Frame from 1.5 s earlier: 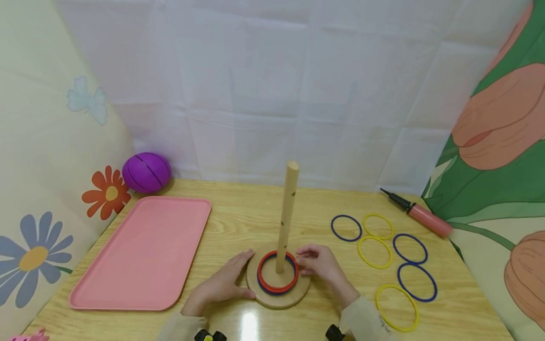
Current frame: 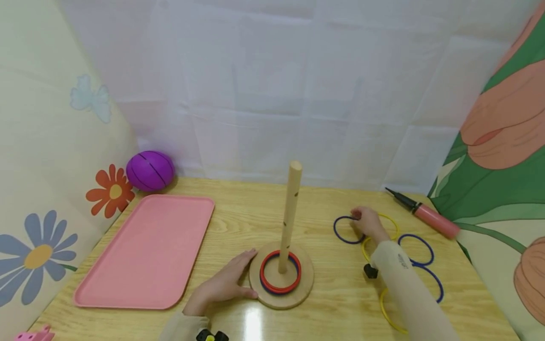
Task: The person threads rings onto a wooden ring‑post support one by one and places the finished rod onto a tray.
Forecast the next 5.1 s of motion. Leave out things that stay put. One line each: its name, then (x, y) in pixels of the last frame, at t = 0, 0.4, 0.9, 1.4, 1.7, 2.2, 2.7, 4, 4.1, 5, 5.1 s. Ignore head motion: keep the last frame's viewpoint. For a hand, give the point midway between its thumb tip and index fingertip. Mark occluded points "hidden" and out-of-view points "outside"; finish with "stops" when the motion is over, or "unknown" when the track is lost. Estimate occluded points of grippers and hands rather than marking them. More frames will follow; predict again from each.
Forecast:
blue ring: (348, 229) (344, 238) (339, 231) (332, 209) (331, 189) (342, 155) (318, 163) (281, 252) (281, 257) (281, 275) (281, 275)
right hand: (333, 217) (331, 224) (328, 219) (325, 198) (327, 180) (341, 153) (322, 157) (277, 237) (277, 241) (274, 253) (274, 253)

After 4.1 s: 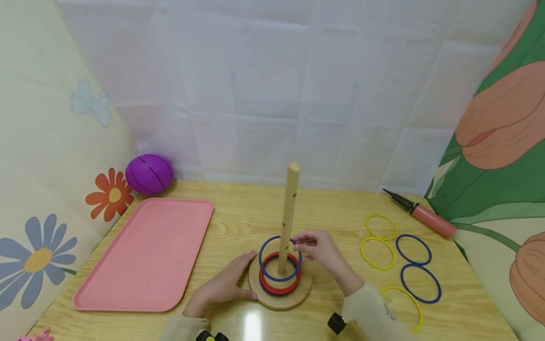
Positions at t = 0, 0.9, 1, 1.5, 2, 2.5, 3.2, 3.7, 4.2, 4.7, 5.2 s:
blue ring: (280, 258) (280, 276) stops
yellow ring: (377, 253) (377, 253) (377, 253) (377, 253) (377, 253) (377, 253) (374, 255) (366, 262) (364, 260) (356, 250) (346, 230)
right hand: (276, 242) (273, 254) (273, 254) (292, 239) (335, 219) (359, 229) (362, 240) (354, 247) (352, 245) (349, 236) (339, 216)

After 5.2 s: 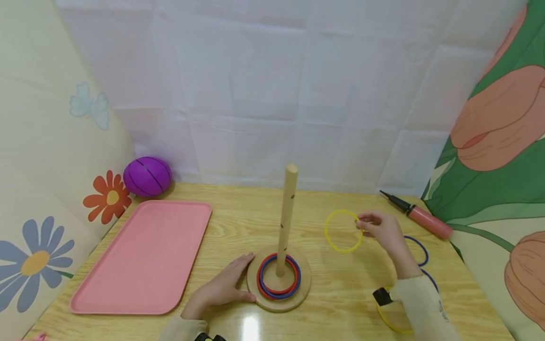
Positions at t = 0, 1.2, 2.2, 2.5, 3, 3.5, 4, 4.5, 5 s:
yellow ring: (344, 231) (308, 187) (293, 212) (291, 228) (285, 256) (281, 273) (281, 277) stops
right hand: (337, 218) (311, 178) (296, 205) (292, 219) (284, 243) (279, 258) (277, 262) (282, 257) (333, 217)

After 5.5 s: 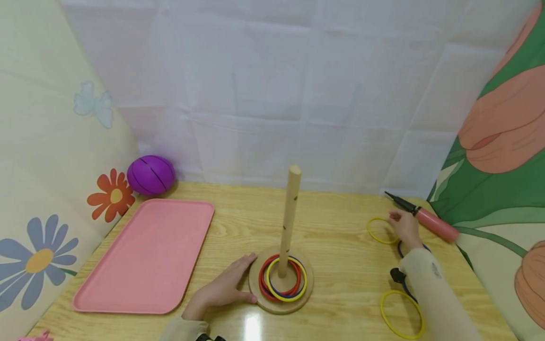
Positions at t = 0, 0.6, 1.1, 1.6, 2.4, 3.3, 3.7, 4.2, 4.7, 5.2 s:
yellow ring: (383, 231) (375, 234) (366, 238) (354, 229) (334, 203) (306, 183) (296, 195) (290, 221) (287, 253) (285, 273)
right hand: (369, 215) (366, 226) (357, 227) (346, 217) (328, 189) (309, 174) (299, 186) (290, 209) (283, 236) (279, 254)

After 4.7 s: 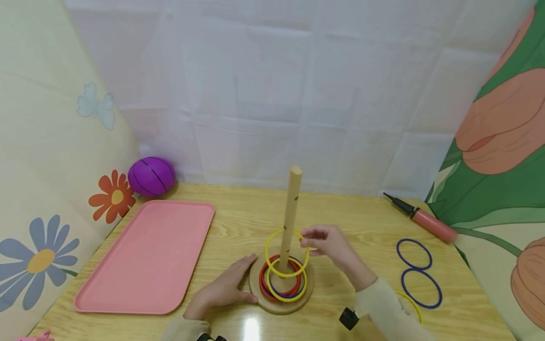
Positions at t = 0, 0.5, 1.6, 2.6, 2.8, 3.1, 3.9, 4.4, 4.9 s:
yellow ring: (287, 253) (285, 273) (288, 276) stops
blue ring: (414, 255) (414, 255) (414, 255) (414, 255) (414, 255) (414, 255) (409, 253) (398, 243) (378, 221)
right hand: (284, 236) (279, 254) (287, 254) (373, 223) (381, 227) (395, 236) (400, 244) (391, 235) (371, 212)

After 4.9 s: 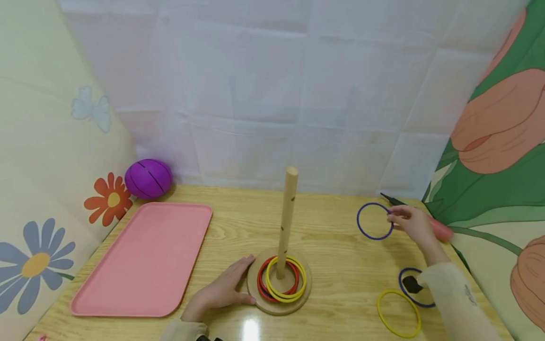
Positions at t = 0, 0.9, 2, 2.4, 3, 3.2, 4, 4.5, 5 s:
blue ring: (375, 221) (340, 194) (292, 213) (286, 242) (287, 273) (287, 277) (291, 276) stops
right hand: (368, 212) (335, 183) (293, 202) (285, 230) (282, 257) (281, 260) (305, 247) (347, 239) (381, 251)

